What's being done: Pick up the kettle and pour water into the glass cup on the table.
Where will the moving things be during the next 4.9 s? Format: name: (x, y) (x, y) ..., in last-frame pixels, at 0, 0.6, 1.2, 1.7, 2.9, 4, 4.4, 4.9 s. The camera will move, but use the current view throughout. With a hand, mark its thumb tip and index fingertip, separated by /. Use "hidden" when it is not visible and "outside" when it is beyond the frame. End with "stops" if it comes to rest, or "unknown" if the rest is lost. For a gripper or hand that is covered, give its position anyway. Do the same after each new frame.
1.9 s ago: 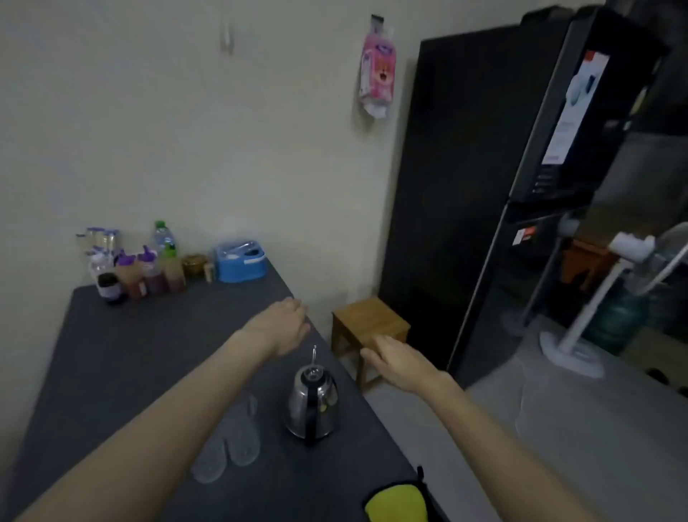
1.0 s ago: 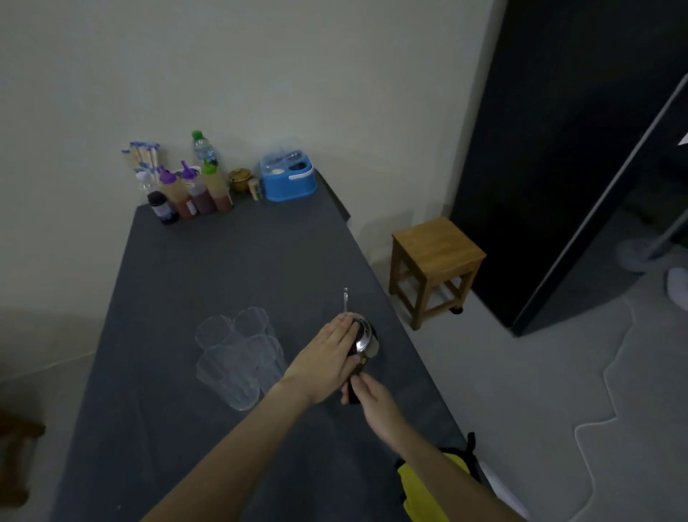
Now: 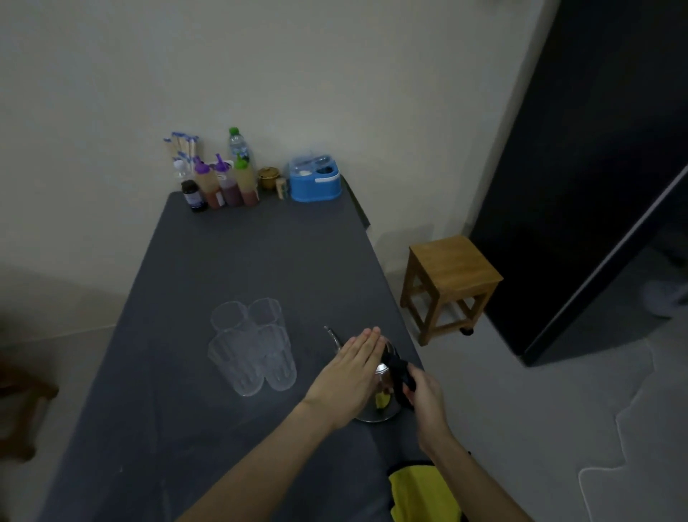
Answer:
steel kettle with black handle: (375, 387) (347, 376) (339, 369) stops
left hand: (374, 370)/(379, 333) (339, 352)/(337, 312) (330, 347)/(323, 305) (331, 344)/(321, 300) (328, 343)/(314, 300) stops
right hand: (408, 368)/(395, 372) (382, 333)/(367, 337) (373, 316)/(357, 327) (370, 309)/(356, 324) (370, 305)/(359, 330) (369, 304)/(368, 335) (371, 304)/(364, 333) (369, 303)/(361, 331)

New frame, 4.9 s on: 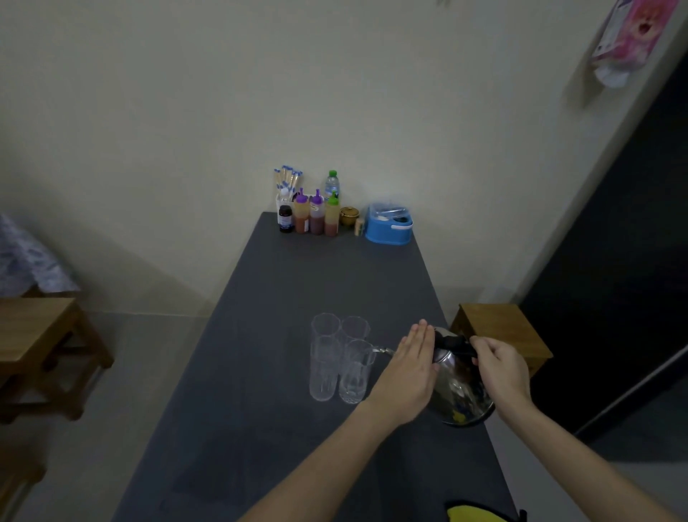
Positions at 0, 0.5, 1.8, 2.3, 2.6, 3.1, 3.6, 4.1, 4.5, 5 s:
steel kettle with black handle: (458, 381) (446, 379) (416, 369) (416, 367) (415, 367) (416, 368) (414, 366) (414, 362) (416, 364) (422, 360)
left hand: (435, 359)/(427, 322) (433, 350)/(426, 318) (391, 350)/(383, 314) (394, 347)/(382, 312) (391, 348)/(382, 311) (391, 350)/(381, 313) (391, 354)/(379, 314) (395, 346)/(380, 311) (395, 344)/(385, 309) (407, 332)/(403, 299)
right hand: (473, 336)/(462, 359) (469, 338)/(455, 354) (431, 323)/(431, 351) (429, 319)/(427, 346) (428, 318)/(425, 345) (429, 320)/(428, 347) (427, 318)/(428, 347) (426, 314)/(425, 341) (430, 319)/(426, 345) (444, 319)/(434, 335)

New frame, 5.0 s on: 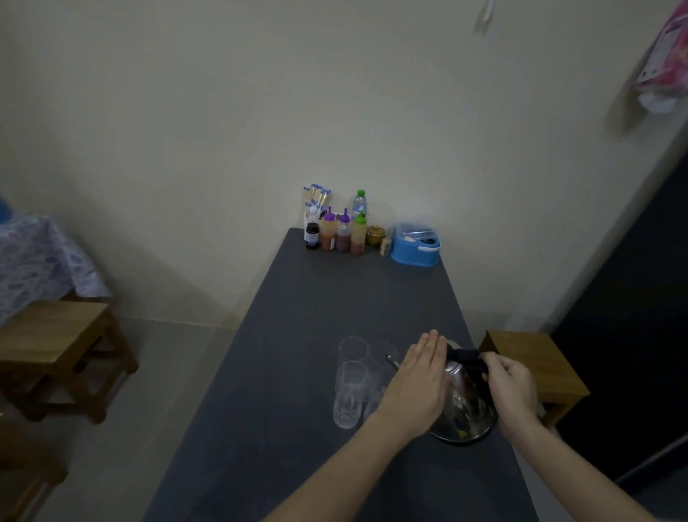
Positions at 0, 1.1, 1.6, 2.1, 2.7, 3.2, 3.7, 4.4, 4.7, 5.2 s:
steel kettle with black handle: (459, 398) (463, 366) (465, 361) (467, 357) (466, 352) (469, 355) (456, 353) (431, 342) (429, 337) (429, 331)
left hand: (443, 367)/(440, 330) (443, 345)/(429, 316) (442, 344)/(427, 314) (444, 343)/(427, 313) (438, 343)/(423, 311) (449, 334)/(432, 307) (437, 327)/(424, 300) (404, 332)/(389, 301) (403, 333)/(384, 301) (404, 329)/(383, 297)
right hand: (483, 355)/(471, 371) (475, 323)/(472, 347) (474, 318)/(472, 341) (473, 312)/(480, 338) (468, 309)/(478, 333) (479, 309)/(481, 335) (472, 311)/(469, 334) (429, 295)/(432, 318) (422, 292)/(428, 315) (421, 286)/(429, 309)

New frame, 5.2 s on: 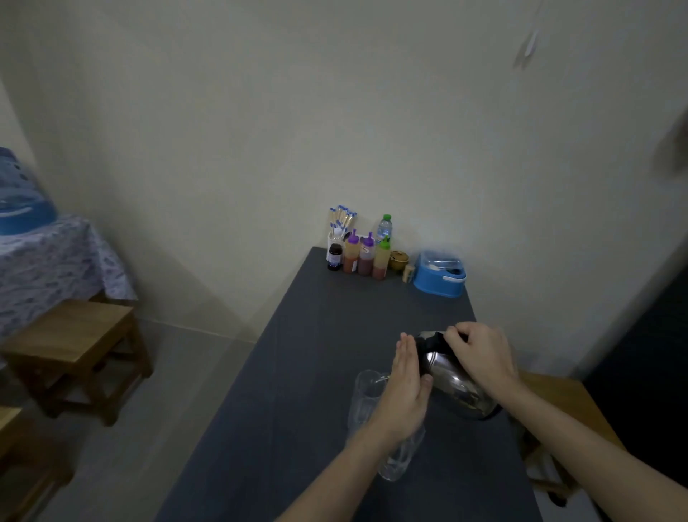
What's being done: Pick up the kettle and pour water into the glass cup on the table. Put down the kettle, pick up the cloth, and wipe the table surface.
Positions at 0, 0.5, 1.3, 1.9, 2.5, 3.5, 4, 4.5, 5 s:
steel kettle with black handle: (456, 378) (454, 379) (455, 380) (456, 381) (483, 433) outside (501, 512) stops
left hand: (428, 373)/(408, 335) (426, 372)/(407, 335) (426, 373)/(405, 336) (430, 374)/(410, 334) (484, 407)/(486, 368) outside/(549, 486) outside outside outside
right hand: (449, 327)/(458, 354) (446, 327)/(452, 353) (448, 329)/(455, 357) (455, 329)/(459, 357) (528, 401)/(513, 423) outside outside outside outside

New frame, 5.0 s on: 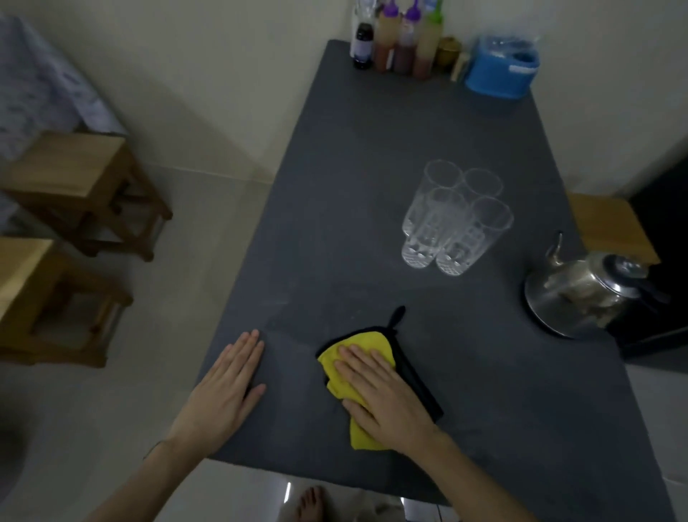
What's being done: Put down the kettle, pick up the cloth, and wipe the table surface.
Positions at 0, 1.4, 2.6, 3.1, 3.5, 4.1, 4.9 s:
yellow cloth with black trim: (365, 382) (428, 374) (413, 354) (272, 312) (324, 324) (323, 405) (411, 400)
left hand: (265, 380)/(258, 342) (237, 369)/(238, 337) stops
right hand: (345, 394)/(338, 359) (431, 376)/(415, 348) (411, 390)/(417, 328) (270, 338)/(275, 302) (350, 354)/(319, 314) (351, 420)/(318, 401) (436, 437)/(401, 395)

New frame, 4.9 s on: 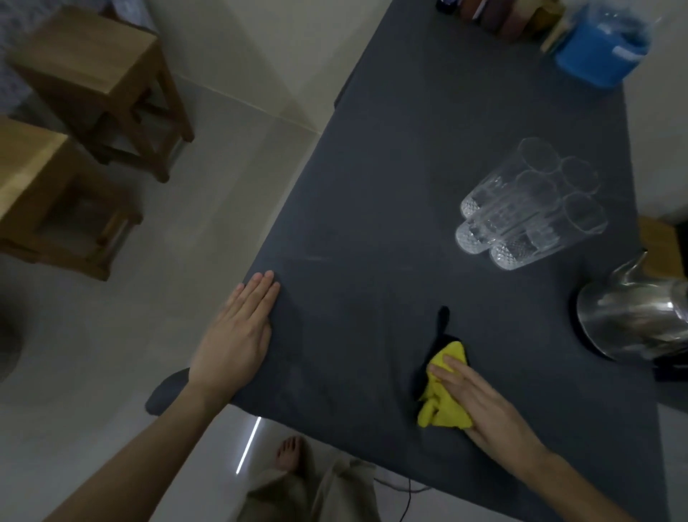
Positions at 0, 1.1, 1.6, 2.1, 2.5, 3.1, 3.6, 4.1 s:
yellow cloth with black trim: (444, 386) (399, 350) (366, 315) (396, 309) (362, 288) (419, 274) (407, 292) (396, 280)
right hand: (457, 425)/(432, 378) (404, 379)/(392, 333) (382, 340)/(359, 301) (406, 344)/(392, 296) (381, 315)/(359, 282) (422, 301)/(417, 262) (423, 314)/(398, 277) (404, 305)/(387, 264)

